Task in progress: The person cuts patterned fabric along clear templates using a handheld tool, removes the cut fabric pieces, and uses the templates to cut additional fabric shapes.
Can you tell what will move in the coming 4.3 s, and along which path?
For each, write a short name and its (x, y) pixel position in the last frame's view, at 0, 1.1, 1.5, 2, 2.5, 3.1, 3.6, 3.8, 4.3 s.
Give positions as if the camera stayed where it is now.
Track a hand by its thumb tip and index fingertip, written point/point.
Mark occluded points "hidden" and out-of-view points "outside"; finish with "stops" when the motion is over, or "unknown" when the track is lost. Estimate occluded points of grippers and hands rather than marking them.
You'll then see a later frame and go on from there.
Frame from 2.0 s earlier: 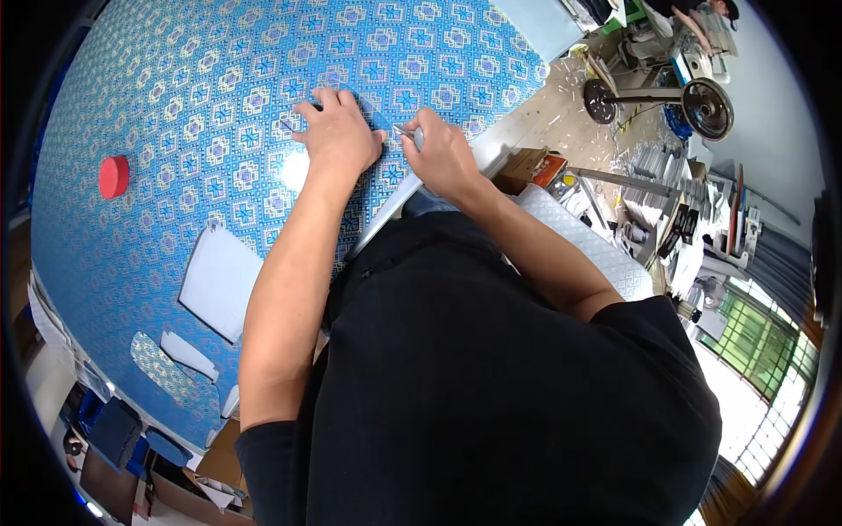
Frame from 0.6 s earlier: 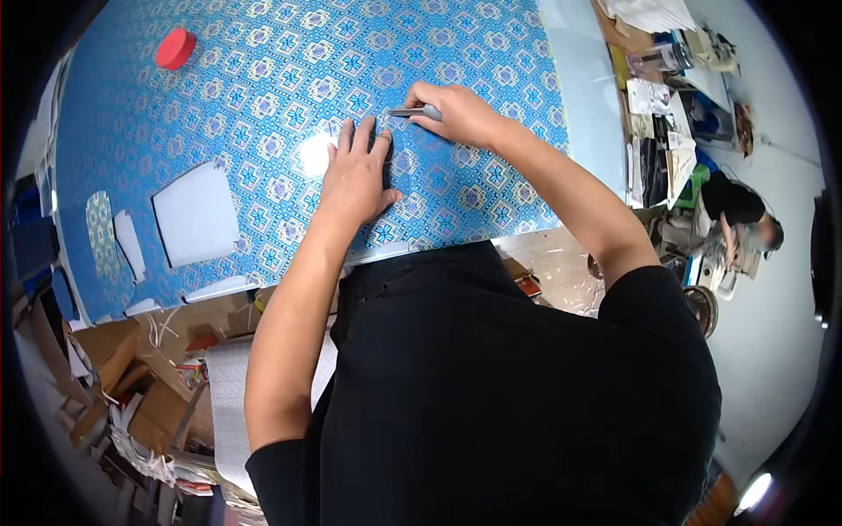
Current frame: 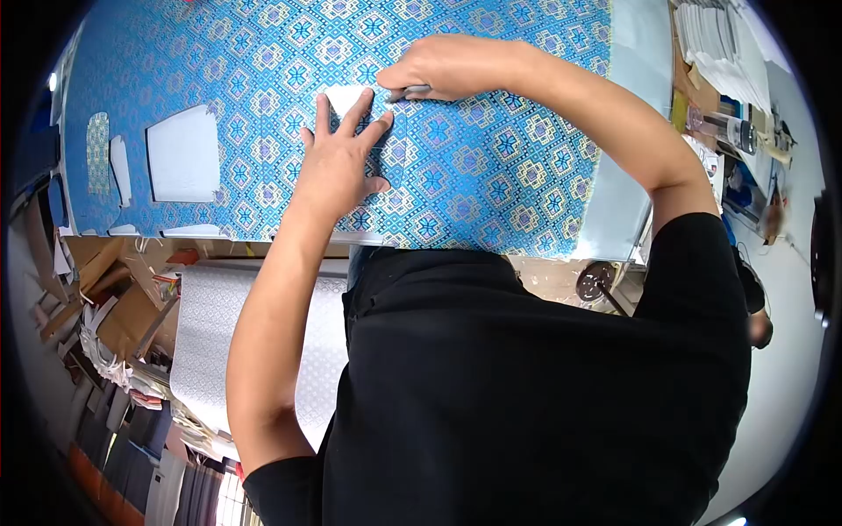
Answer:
grey-handled cutting knife: (410, 91) (409, 108) (401, 105) (405, 98) (417, 94) (402, 81) (399, 81) (392, 76) (276, 86)
left hand: (375, 186)/(390, 117) (380, 189)/(392, 117) (382, 187)/(393, 111) (381, 184)/(391, 106) (381, 185)/(357, 104) stops
right hand: (404, 100)/(396, 88) (395, 112)/(415, 103) (388, 109)/(411, 104) (390, 104)/(413, 98) (406, 101)/(417, 84) (398, 89)/(397, 73) (394, 90)/(394, 73) (390, 87)/(386, 72) (277, 99)/(267, 87)

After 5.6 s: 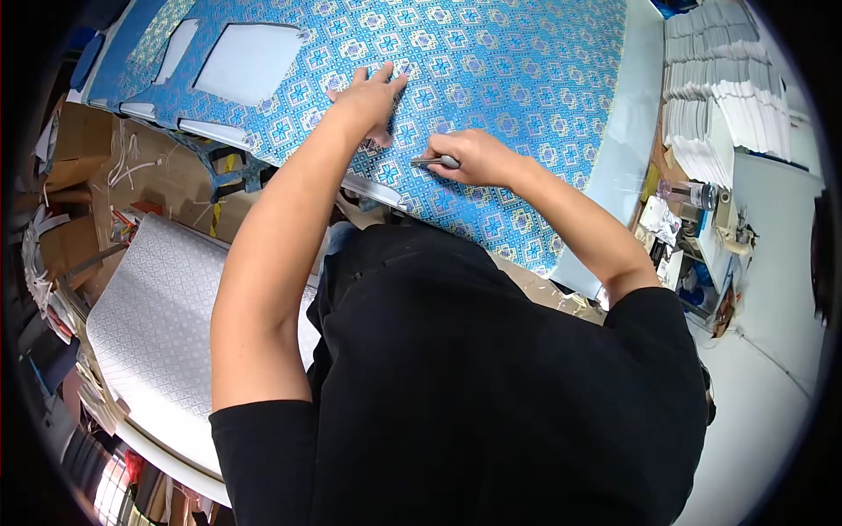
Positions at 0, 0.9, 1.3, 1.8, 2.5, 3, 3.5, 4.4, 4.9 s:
grey-handled cutting knife: (437, 160) (426, 168) (413, 166) (392, 157) (327, 128) (322, 129) (320, 135) (310, 122) (344, 64)
left hand: (379, 144)/(407, 78) (378, 144)/(407, 77) (380, 143)/(407, 77) (368, 136)/(394, 81) (336, 99)/(392, 78) (344, 109)/(391, 84) (348, 120)/(389, 83) (342, 106)/(393, 83) (370, 69)/(382, 73)
right hand: (434, 170)/(431, 159) (423, 170)/(427, 161) (412, 170)/(414, 160) (390, 162)/(393, 150) (325, 133)/(326, 120) (322, 131)/(326, 123) (310, 140)/(321, 135) (306, 117)/(317, 121) (335, 66)/(350, 63)

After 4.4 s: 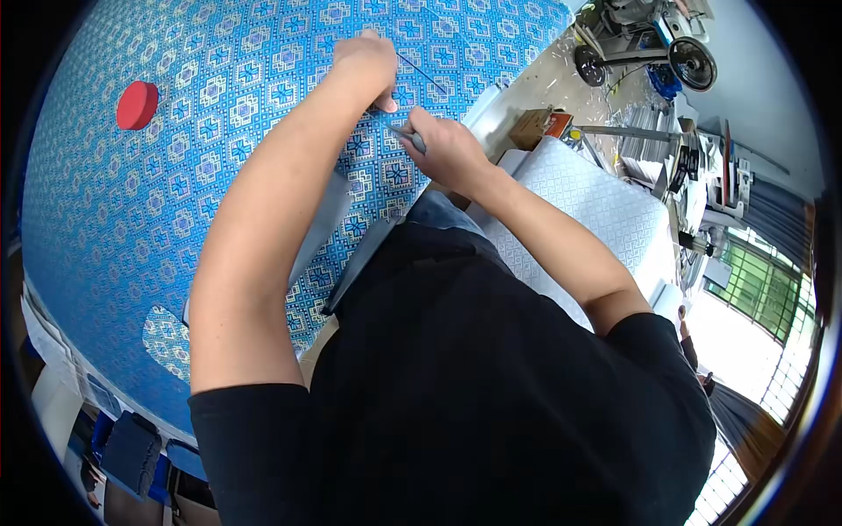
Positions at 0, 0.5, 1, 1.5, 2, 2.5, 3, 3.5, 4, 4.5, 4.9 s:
grey-handled cutting knife: (409, 137) (347, 89) (347, 86) (446, 83) outside outside (536, 68) (531, 96) (515, 88) (507, 57) (505, 53)
cut blue patterned fabric piece: (371, 92) (371, 92) (371, 92) (371, 92) (387, 39) (145, 175) (148, 196) stops
left hand: (386, 107)/(375, 55) (347, 73)/(359, 61) (350, 71)/(359, 60) (328, 102)/(328, 80) (375, 67)/(339, 58) (158, 211)/(110, 252) (489, 96)/(498, 75) (483, 103)/(497, 82) (483, 105)/(496, 84) (484, 101)/(493, 87) (484, 116)/(481, 100)
right hand: (400, 141)/(413, 128) (343, 100)/(350, 81) (337, 96)/(344, 81) (435, 88)/(436, 64) outside outside (524, 65)/(524, 65) (524, 99)/(522, 90) (507, 85)/(510, 80) (498, 56)/(497, 52) (495, 53)/(492, 45)

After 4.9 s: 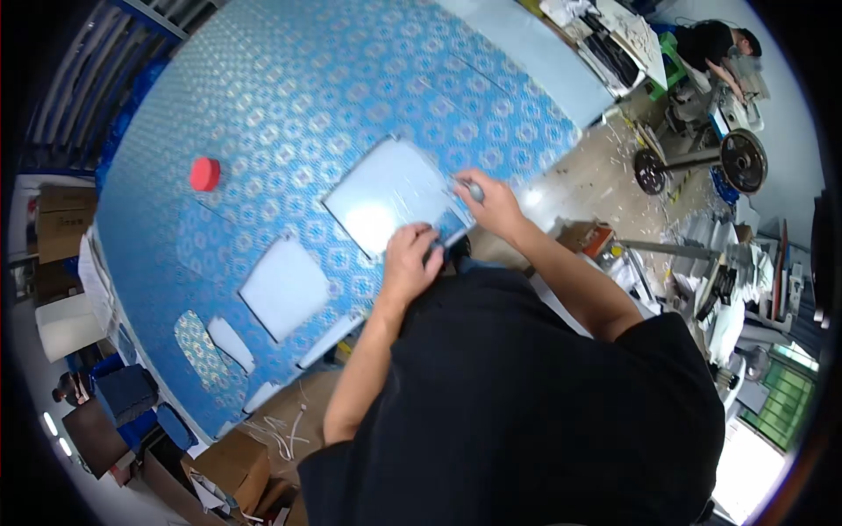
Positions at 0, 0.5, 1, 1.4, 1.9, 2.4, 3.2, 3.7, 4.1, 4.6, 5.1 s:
grey-handled cutting knife: (470, 188) (435, 168) (437, 160) (436, 156) (435, 157) (436, 160) (364, 241) (289, 297) stops
cut blue patterned fabric piece: (204, 355) (204, 355) (204, 355) (204, 355) (204, 355) (204, 355) (204, 355) (213, 345) (241, 371) (253, 353) (253, 353)
left hand: (438, 250)/(435, 235) (329, 284)/(319, 273) (306, 321)/(301, 314) (310, 320)/(306, 323) (310, 316)/(309, 324) (337, 381)/(327, 377) (239, 408)/(229, 408) (210, 374)/(192, 367) (217, 394)/(199, 378) (189, 382)/(176, 376) (189, 393)/(183, 388)
right hand: (457, 190)/(459, 180) (436, 174)/(427, 156) (439, 167)/(428, 148) (432, 165)/(424, 146) (430, 166)/(422, 146) (431, 167)/(422, 150) (351, 257)/(345, 237) (285, 310)/(271, 295) stops

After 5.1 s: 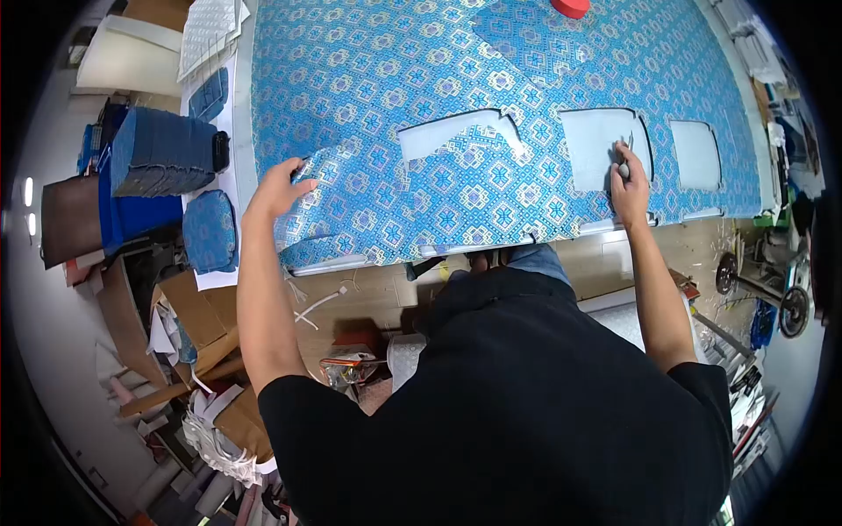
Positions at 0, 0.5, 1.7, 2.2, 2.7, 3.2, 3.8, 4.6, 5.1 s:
grey-handled cutting knife: (625, 162) (624, 161) (624, 155) (627, 158) (555, 144) (543, 166) stops
cut blue patterned fabric piece: (533, 42) (533, 42) (535, 44) (513, 69) (398, 160) (393, 210) (377, 208) (172, 246) (214, 252)
cut blue patterned fabric piece: (471, 187) (471, 187) (516, 47) (492, 74) (370, 169) (395, 209) (390, 204) (181, 240) hidden
cut blue patterned fabric piece: (337, 195) (458, 200) (532, 46) (509, 71) (383, 165) (392, 211) (367, 213) (177, 243) hidden
left hand: (316, 184)/(305, 172) (444, 179)/(427, 135) (498, 33)/(499, 40) (490, 59)/(482, 61) (358, 170)/(349, 152) (352, 220)/(354, 207) (337, 234)/(332, 219) (160, 269)/(154, 259) (210, 244)/(214, 245)
right hand: (617, 166)/(620, 146) (618, 168)/(620, 146) (621, 178)/(622, 148) (624, 174)/(628, 152) (555, 174)/(553, 145) (451, 211)/(465, 145) (402, 216)/(408, 211) (248, 311)/(227, 293) (209, 384)/(198, 375)

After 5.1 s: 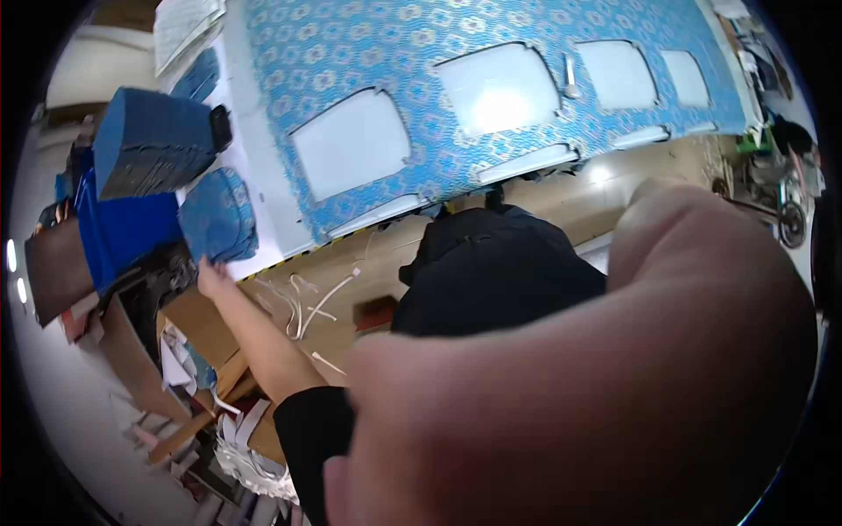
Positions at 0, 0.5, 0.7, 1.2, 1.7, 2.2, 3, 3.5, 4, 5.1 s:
grey-handled cutting knife: (571, 76) (571, 76) (571, 76) (571, 76) (571, 104) (608, 95) (601, 113) (610, 116) (619, 129) (610, 168)
large blue patterned fabric sheet: (500, 26) (500, 26) (500, 26) (500, 26) (500, 26) (500, 26) (613, 10) (679, 64) (690, 50) (652, 12)
left hand: (217, 236)/(221, 237) (279, 196)/(254, 192) (347, 177)/(326, 157) (444, 182)/(446, 164) (436, 168)/(423, 154) (410, 135)/(399, 155) (421, 143)/(412, 160) (425, 151)/(408, 167) (422, 165)/(406, 185) (441, 159)/(421, 150)
right hand: (467, 214)/(456, 184) (776, 334)/(778, 324) (678, 406)/(670, 388) (605, 198)/(606, 191) (569, 119)/(573, 109) (615, 99)/(609, 111) (600, 119)/(604, 126) (617, 139)/(618, 138) (629, 149)/(626, 150) (610, 173)/(609, 177)

